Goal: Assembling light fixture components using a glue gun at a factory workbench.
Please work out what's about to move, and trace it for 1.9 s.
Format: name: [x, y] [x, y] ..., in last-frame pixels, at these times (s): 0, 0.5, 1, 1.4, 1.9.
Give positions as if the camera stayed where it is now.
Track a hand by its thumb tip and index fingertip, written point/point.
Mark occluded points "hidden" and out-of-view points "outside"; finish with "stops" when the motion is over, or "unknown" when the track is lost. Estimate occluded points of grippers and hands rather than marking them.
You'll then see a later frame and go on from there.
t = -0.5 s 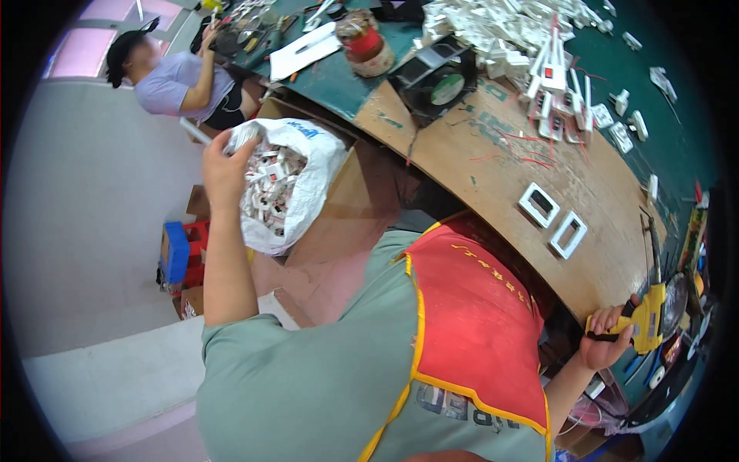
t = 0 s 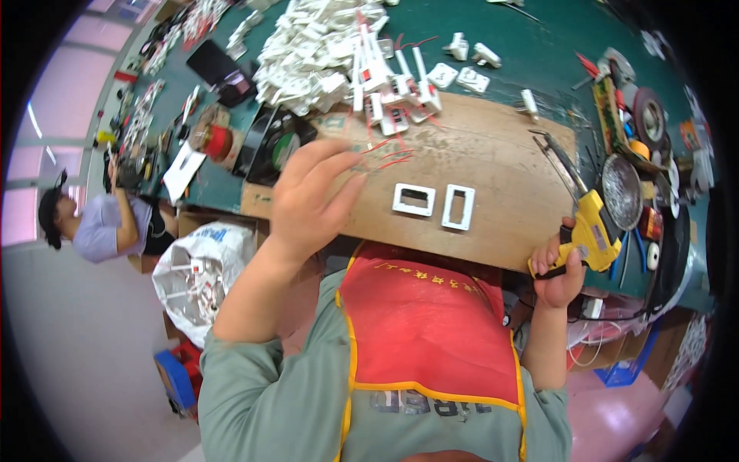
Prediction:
white square plastic plug plate: [442, 75] [445, 139] [444, 206] stops
left hand: [353, 176]/[351, 154] [441, 72]/[451, 61] [431, 218]/[446, 197] [433, 230]/[446, 205] [427, 45]/[417, 38]

